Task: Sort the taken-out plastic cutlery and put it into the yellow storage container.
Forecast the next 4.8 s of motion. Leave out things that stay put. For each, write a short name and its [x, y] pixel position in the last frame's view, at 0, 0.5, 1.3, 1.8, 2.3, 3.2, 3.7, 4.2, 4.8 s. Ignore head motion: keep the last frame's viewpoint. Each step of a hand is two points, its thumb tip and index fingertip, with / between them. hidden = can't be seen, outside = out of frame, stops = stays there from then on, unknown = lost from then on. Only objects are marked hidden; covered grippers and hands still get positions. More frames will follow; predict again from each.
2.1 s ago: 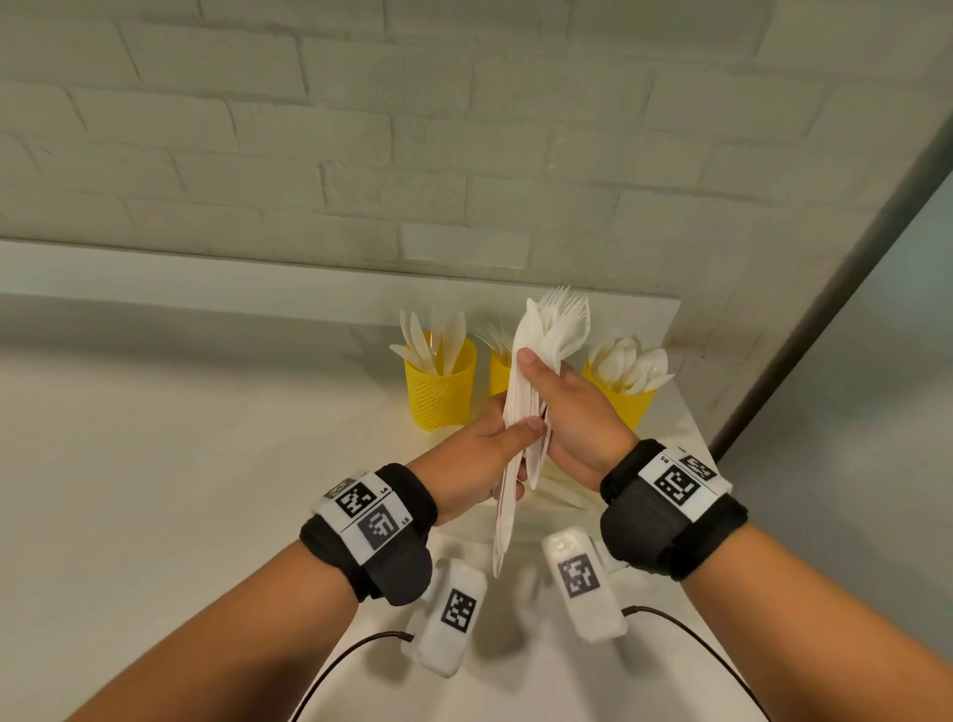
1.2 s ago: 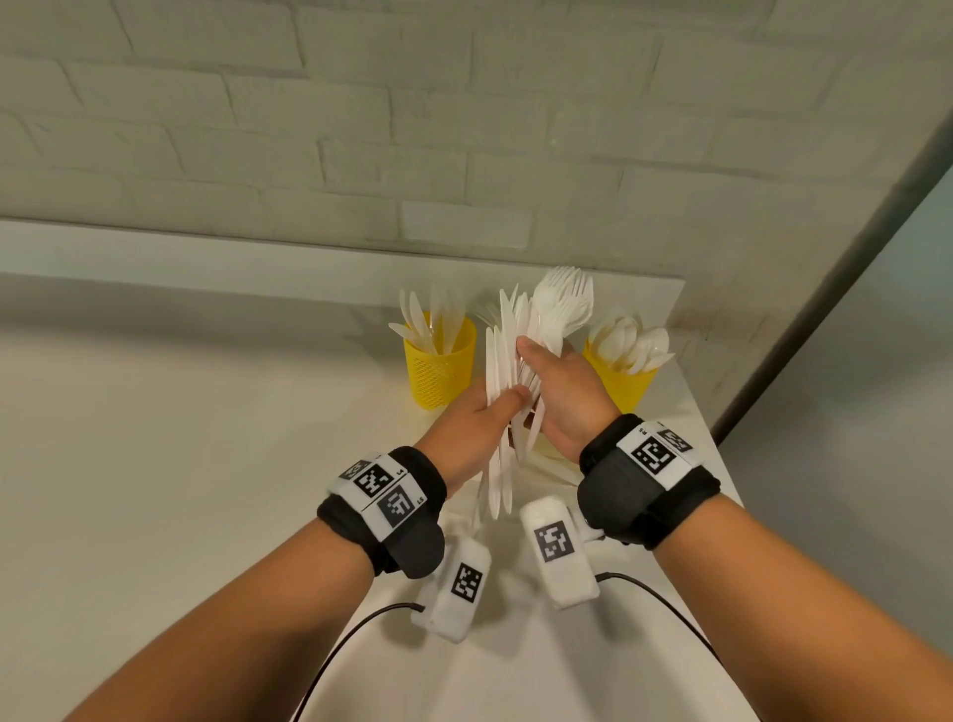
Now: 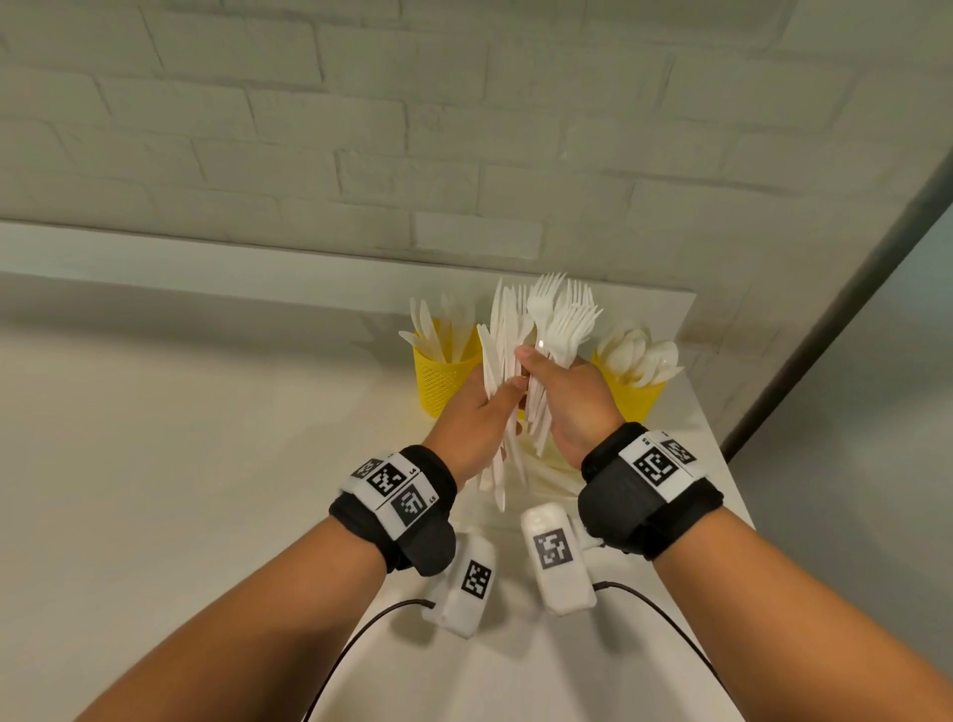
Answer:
bunch of white plastic knives: [503, 375] [483, 376] [458, 278] [472, 304] [426, 234] [446, 317] hidden hidden hidden
bunch of white plastic forks: [554, 350] [562, 341] [543, 398] [533, 393] [548, 367] [534, 361] [535, 359] [551, 348] [548, 367]
left hand: [521, 370]/[529, 347] [500, 371]/[512, 378] [492, 288]/[487, 284] [502, 302]/[496, 331] [469, 246]/[453, 260] [485, 326]/[435, 340] [500, 314]/[446, 346] [527, 243]/[527, 283] [532, 312]/[541, 313]
right hand: [522, 350]/[513, 349] [523, 341]/[532, 343] [514, 385]/[483, 396] [494, 381]/[465, 388] [517, 353]/[505, 367] [501, 348]/[493, 362] [491, 343]/[514, 364] [501, 344]/[525, 356] [545, 329]/[523, 359]

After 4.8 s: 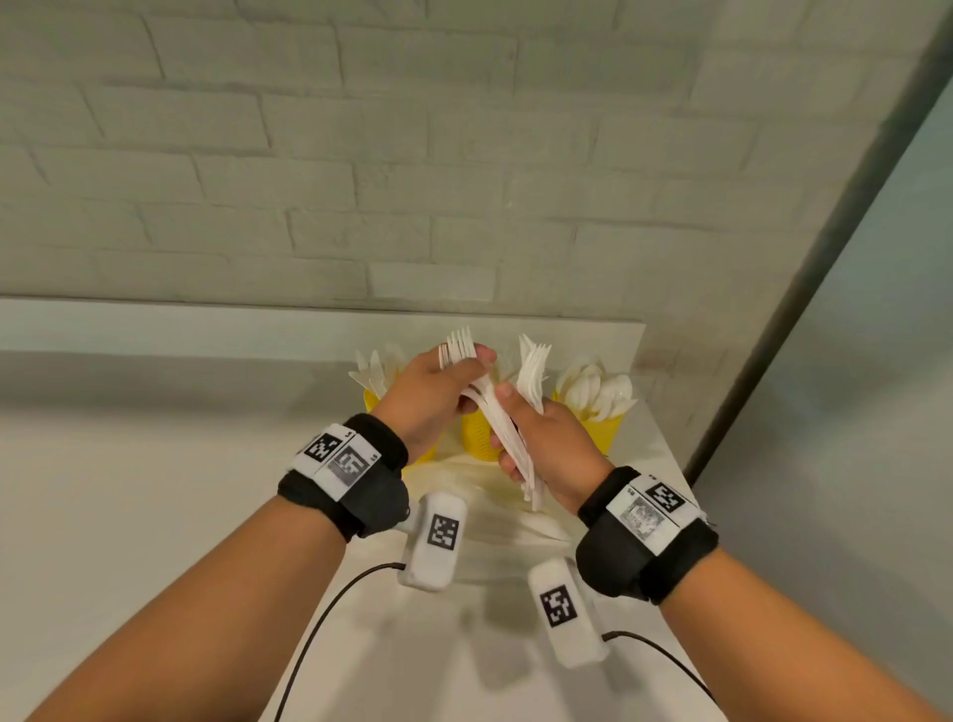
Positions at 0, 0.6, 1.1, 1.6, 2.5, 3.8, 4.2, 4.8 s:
bunch of white plastic forks: [506, 414] [532, 405] [507, 402] [476, 409] [481, 422] [499, 397] [490, 389] hidden
white plastic spoon: hidden hidden hidden [527, 381] hidden [604, 347] hidden hidden
left hand: [486, 361]/[495, 362] [484, 340]/[497, 350] [513, 381]/[508, 382] [462, 366]/[478, 359] [523, 360]/[496, 379] [496, 329]/[485, 329] [489, 323]/[474, 322] unknown
right hand: [500, 378]/[482, 407] [510, 399]/[517, 426] [503, 416]/[503, 429] [504, 384]/[489, 416] [516, 398]/[494, 419] [588, 357]/[591, 358] [566, 399]/[586, 361] unknown

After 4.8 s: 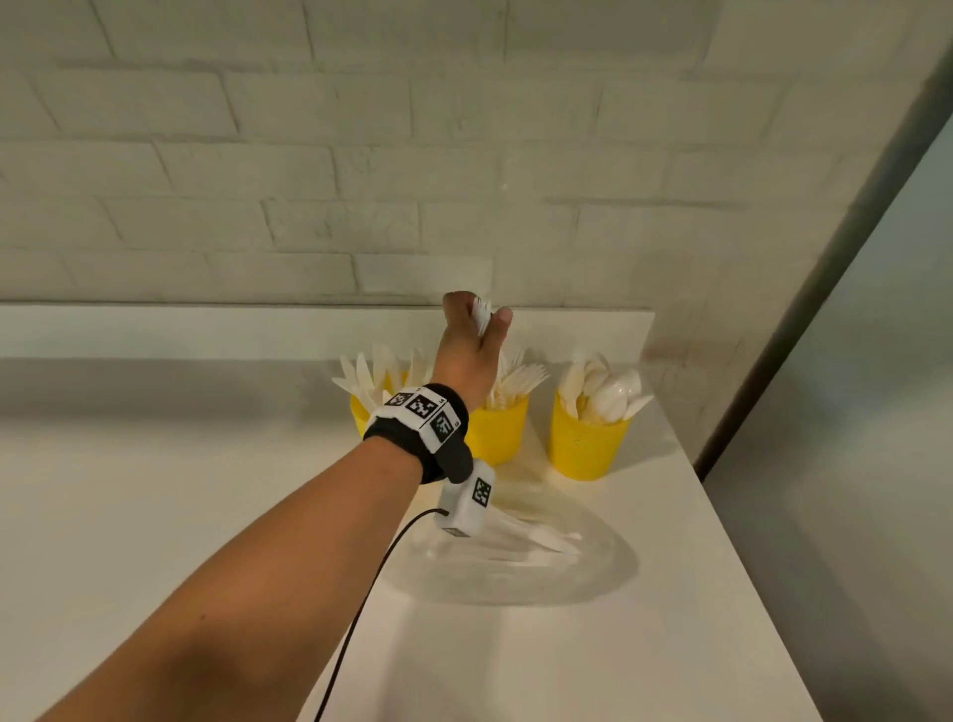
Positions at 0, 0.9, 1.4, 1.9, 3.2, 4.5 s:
clear plastic bag: [509, 546] [509, 546] [509, 546] [470, 539] [457, 508] [446, 511]
small bunch of white plastic cutlery: [524, 534] [524, 534] [524, 534] [476, 511] [528, 428] [474, 476]

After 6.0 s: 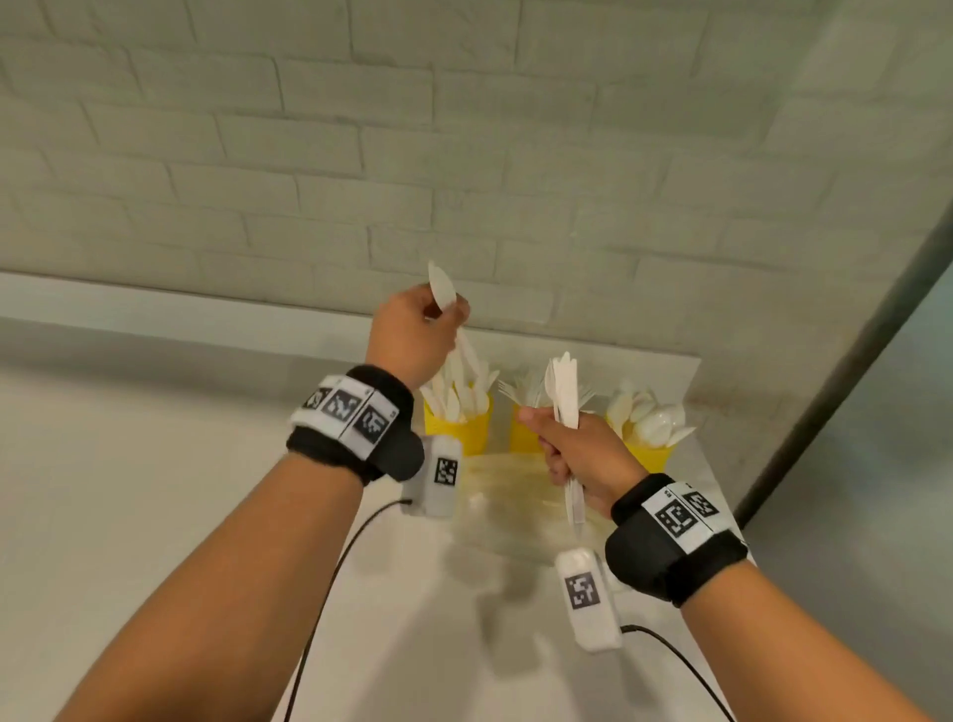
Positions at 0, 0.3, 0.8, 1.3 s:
small bunch of white plastic cutlery: [569, 439] [550, 452] [550, 438] [567, 460]
single white plastic knife: [454, 317] [455, 360] hidden hidden
left hand: [462, 298]/[464, 306] [464, 352]/[451, 363] [495, 326]/[482, 332] [565, 404]/[559, 419]
right hand: [524, 411]/[522, 425] [508, 426]/[503, 451] [514, 405]/[502, 430] [535, 423]/[518, 453]

